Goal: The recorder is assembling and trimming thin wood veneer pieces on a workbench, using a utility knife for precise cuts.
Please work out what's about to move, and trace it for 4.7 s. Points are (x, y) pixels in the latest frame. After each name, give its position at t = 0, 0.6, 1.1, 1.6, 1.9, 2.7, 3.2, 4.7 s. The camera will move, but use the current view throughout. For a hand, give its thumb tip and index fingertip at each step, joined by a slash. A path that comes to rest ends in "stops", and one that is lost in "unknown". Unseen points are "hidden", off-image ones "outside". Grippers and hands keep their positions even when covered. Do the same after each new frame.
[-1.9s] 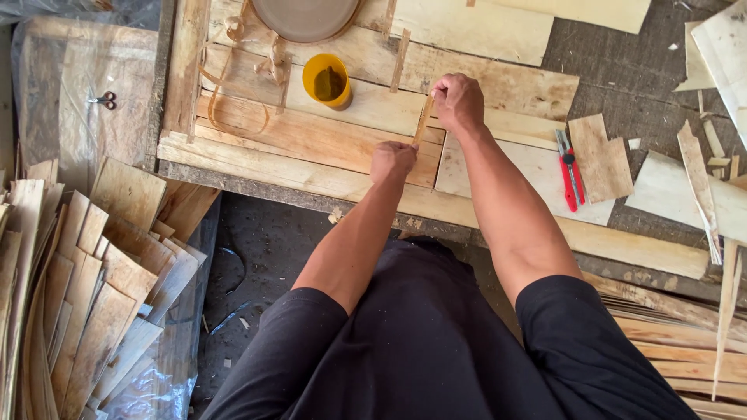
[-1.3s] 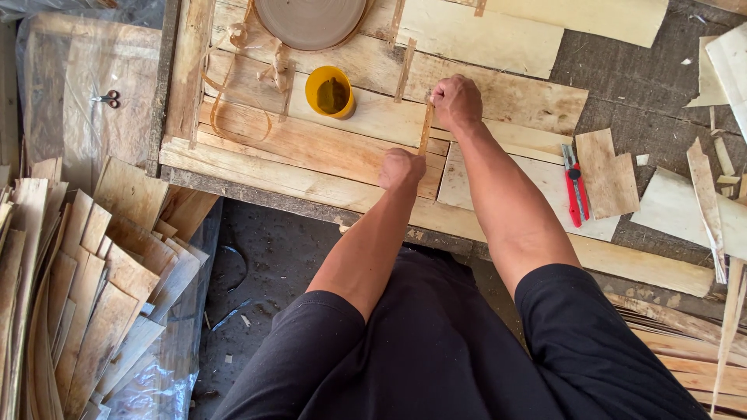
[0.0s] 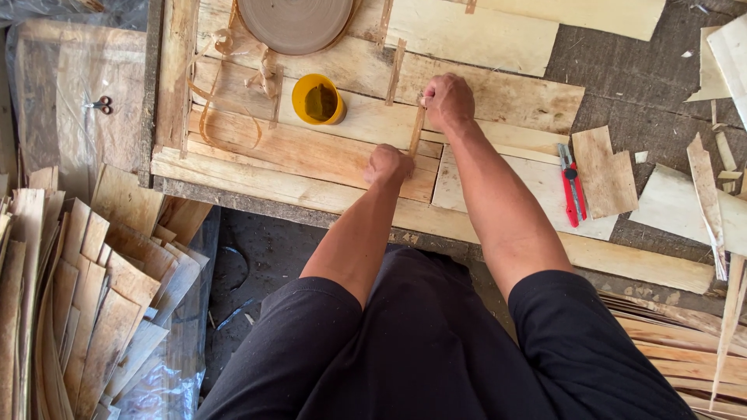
left hand: (408, 166)/(398, 164) (407, 169)/(400, 166) (406, 161)/(391, 163) (405, 165)/(405, 170) (406, 182)/(402, 189) (373, 192)/(368, 190) (370, 194)/(367, 192) (388, 197)/(375, 181)
right hand: (422, 98)/(429, 99) (417, 120)/(434, 98) (404, 159)/(426, 103) (414, 156)/(422, 101) (405, 165)/(421, 103) (389, 101)/(385, 104) (419, 59)/(407, 71) (437, 210)/(444, 189)

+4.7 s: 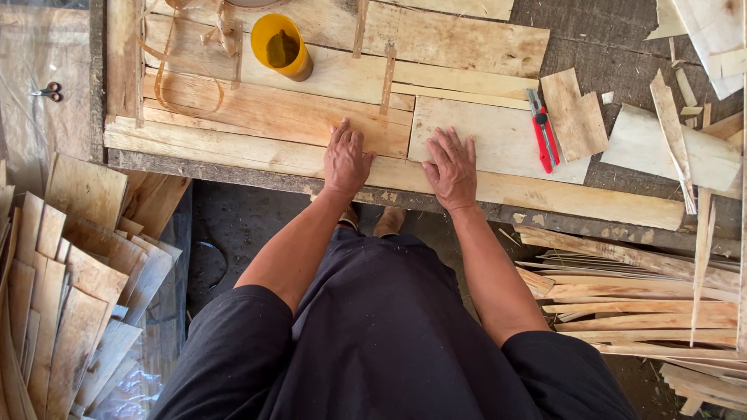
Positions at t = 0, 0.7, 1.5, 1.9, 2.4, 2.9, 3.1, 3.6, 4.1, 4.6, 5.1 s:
red utility knife: (543, 131) (543, 131) (543, 131) (543, 131) (543, 131) (560, 122) (604, 123) (601, 135) stops
notched brownish veneer scrap: (574, 117) (574, 117) (574, 117) (574, 117) (574, 117) (584, 105) (579, 107) stops
left hand: (374, 155)/(360, 139) (373, 156)/(360, 141) (370, 157)/(362, 138) (371, 157)/(362, 139) (372, 157)/(363, 140) (372, 157)/(363, 141) (377, 158)/(366, 140) (424, 162)/(415, 142) (422, 164)/(411, 140) stops
right hand: (424, 163)/(429, 141) (422, 163)/(428, 143) (466, 135)/(486, 109) (478, 129)/(507, 98) (488, 128)/(516, 97) (552, 137)/(581, 113) (589, 135)/(624, 120) (584, 178)/(617, 165) (560, 163)/(599, 150) (488, 110)/(517, 73) (487, 112)/(515, 78)

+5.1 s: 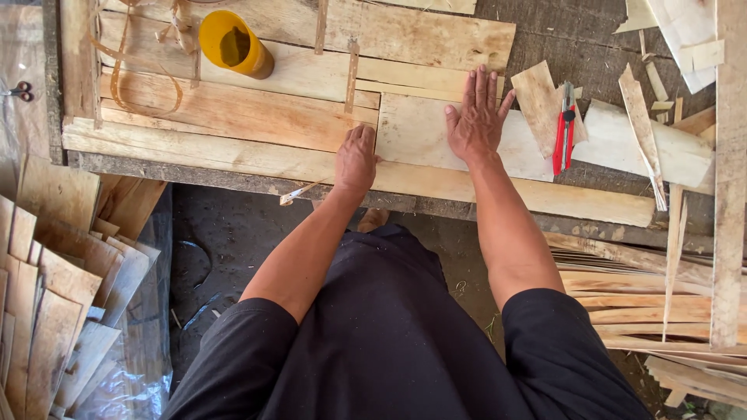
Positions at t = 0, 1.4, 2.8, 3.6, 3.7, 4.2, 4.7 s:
brown paper tape strip: hidden hidden hidden (376, 130) (377, 127) (372, 148) (379, 139)
left hand: (377, 158)/(371, 136) (368, 153)/(370, 132) (363, 145)/(369, 129) (375, 144)/(371, 139) (373, 136)/(373, 134) (287, 91)/(330, 99) (372, 162)/(360, 135)
right hand: (447, 106)/(474, 70) (390, 120)/(412, 80) (431, 39)/outside (378, 129)/(378, 128) (377, 127)/(379, 127) (394, 142)/(395, 142) (400, 127)/(401, 125)

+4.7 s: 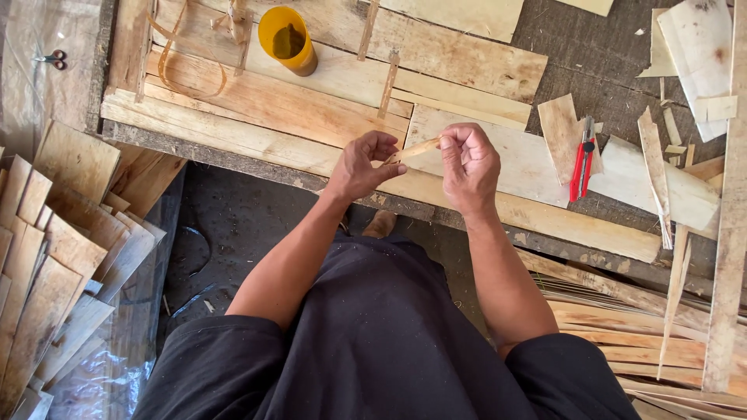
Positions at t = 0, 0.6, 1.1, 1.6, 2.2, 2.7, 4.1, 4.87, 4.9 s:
brown paper tape strip: (417, 149) (417, 149) (406, 157) (402, 182) (421, 155) (413, 127) stops
left hand: (406, 171)/(396, 144) (383, 158)/(385, 156) (373, 170)/(372, 165) (382, 181)/(381, 177) (403, 179)/(397, 178) (411, 154)/(409, 161) (408, 142)/(401, 153) stops
right hand: (442, 139)/(443, 138) (451, 136)/(450, 136) (445, 146)/(445, 145) (420, 178)/(428, 176) (443, 129)/(444, 133) (422, 97)/(426, 98) (417, 95)/(422, 97) (417, 97)/(429, 75) (418, 98)/(431, 75)

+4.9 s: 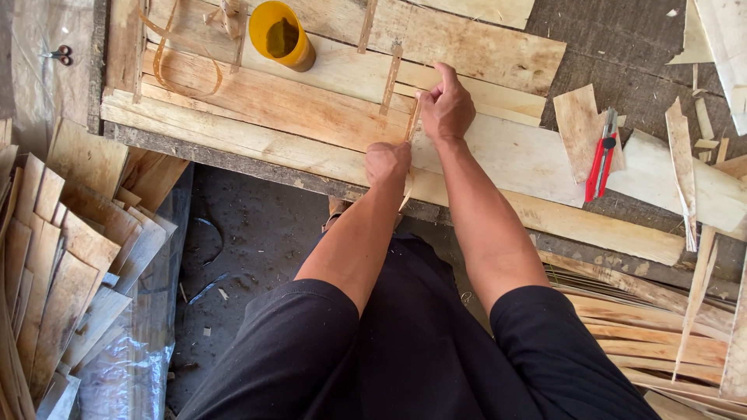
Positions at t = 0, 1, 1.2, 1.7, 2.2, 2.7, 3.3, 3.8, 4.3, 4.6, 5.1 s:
brown paper tape strip: (413, 120) (414, 116) (414, 116) (411, 121) (409, 130) (410, 130) (411, 125) (398, 111) (395, 86) (386, 132) (390, 130)
brown paper tape strip: hidden hidden hidden hidden hidden hidden hidden (245, 187) (183, 156) (172, 154) (182, 140)
left hand: (408, 144)/(397, 156) (409, 141)/(406, 153) (409, 143)/(406, 153) (406, 152)/(403, 160) (401, 166)/(400, 176) (402, 164)/(402, 181) (412, 170)/(406, 176) (208, 170)/(208, 173) (163, 158)/(161, 161) (162, 153)/(158, 157) (189, 146)/(185, 150)
right hand: (418, 95)/(432, 69) (409, 136)/(424, 89) (408, 136)/(424, 89) (409, 134)/(425, 88) (409, 134)/(425, 87) (402, 164)/(423, 97) (404, 162)/(420, 92) (405, 104)/(418, 76) (365, 83)/(364, 87) (399, 47)/(388, 64) (420, 35)/(407, 48)

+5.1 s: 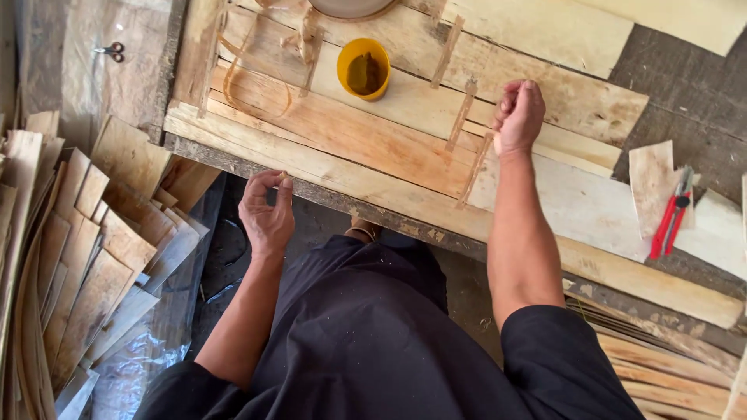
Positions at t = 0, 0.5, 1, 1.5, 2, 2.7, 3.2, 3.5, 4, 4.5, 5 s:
brown paper tape strip: (281, 176) (336, 183) (368, 206) (326, 216) (304, 194) (312, 192) (317, 189) (315, 195) (314, 197) (314, 194) (320, 188)
left hand: (287, 182)/(283, 186) (338, 184)/(334, 180) (366, 214)/(364, 208) (327, 216)/(327, 213) (314, 161)/(314, 161) (322, 153)/(319, 165) (328, 151)/(318, 164) (328, 151)/(314, 168) (325, 152)/(316, 175) stops
right hand: (525, 89)/(508, 100) (494, 152)/(477, 156) (365, 208)/(365, 196) (325, 212)/(329, 209) (308, 159)/(313, 159) (322, 147)/(324, 147) (324, 150)/(325, 150) (323, 151)/(326, 151) (326, 150)/(329, 148) stops

